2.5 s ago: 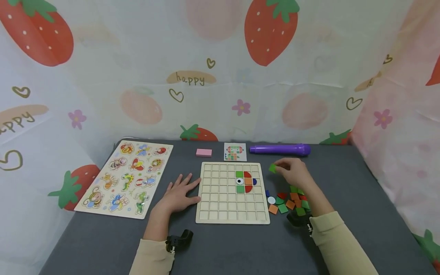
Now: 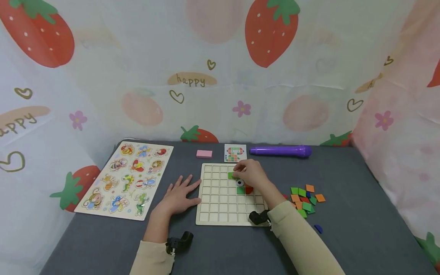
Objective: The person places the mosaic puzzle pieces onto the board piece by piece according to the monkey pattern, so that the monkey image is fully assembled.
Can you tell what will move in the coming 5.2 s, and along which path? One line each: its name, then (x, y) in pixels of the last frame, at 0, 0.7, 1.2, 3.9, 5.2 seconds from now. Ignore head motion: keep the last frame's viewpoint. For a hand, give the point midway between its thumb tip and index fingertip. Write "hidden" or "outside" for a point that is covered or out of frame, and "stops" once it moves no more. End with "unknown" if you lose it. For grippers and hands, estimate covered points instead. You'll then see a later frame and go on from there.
light green square tile: (302, 192) (302, 192) hidden (278, 174) (230, 170)
right hand: (230, 171) (243, 168) (261, 171) (272, 170) (228, 166)

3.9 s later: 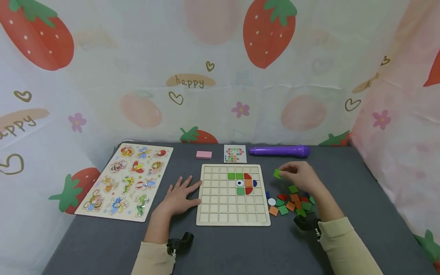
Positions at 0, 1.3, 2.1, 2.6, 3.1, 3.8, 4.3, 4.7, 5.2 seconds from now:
light green square tile: (278, 174) (230, 170) (223, 176) stops
right hand: (272, 170) (228, 167) (220, 171) (229, 162) (240, 163) (260, 170) (269, 183) (274, 190) (277, 192)

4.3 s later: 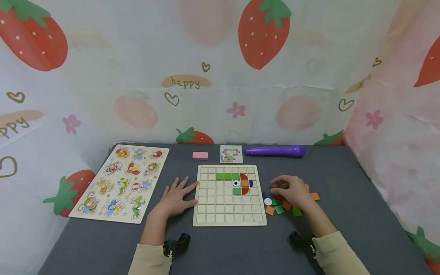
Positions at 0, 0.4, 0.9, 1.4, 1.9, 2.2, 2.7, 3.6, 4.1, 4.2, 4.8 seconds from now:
red quarter-circle tile: (278, 196) (278, 196) (278, 194) (273, 183) (256, 175) (245, 173) (226, 175) (212, 176) stops
right hand: (265, 183) (271, 190) (273, 191) (267, 182) (251, 172) (242, 170) (225, 170) (210, 170) (211, 172) (212, 172) (223, 172)

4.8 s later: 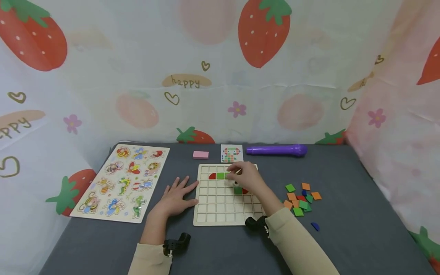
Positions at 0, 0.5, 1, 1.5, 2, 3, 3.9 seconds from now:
orange square tile: (305, 186) (305, 186) (305, 186) (306, 186) (306, 186) (300, 181) (268, 164)
right hand: (224, 171) (245, 168) (263, 168) (282, 171) (295, 177) (290, 176) (263, 164)

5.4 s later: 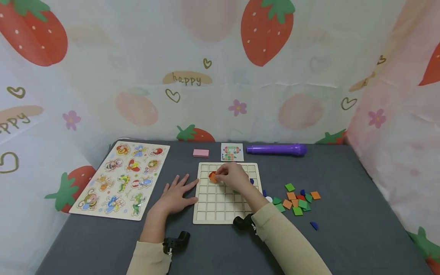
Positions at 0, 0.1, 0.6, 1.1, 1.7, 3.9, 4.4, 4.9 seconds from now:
blue semicircle tile: (265, 192) (265, 192) (265, 192) (265, 192) hidden (261, 183) (237, 181) (226, 182)
right hand: (213, 174) (212, 175) (210, 177) (214, 176) (230, 176) (255, 181) (235, 177) (223, 178)

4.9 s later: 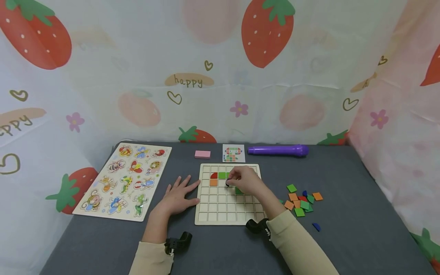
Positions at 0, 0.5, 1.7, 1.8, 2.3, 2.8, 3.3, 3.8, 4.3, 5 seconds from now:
blue semicircle tile: (228, 183) (218, 182) (206, 182) stops
right hand: (224, 179) (217, 176) (204, 179) (204, 179) (205, 179) (204, 179) (212, 178) (226, 179) (246, 179) (261, 185)

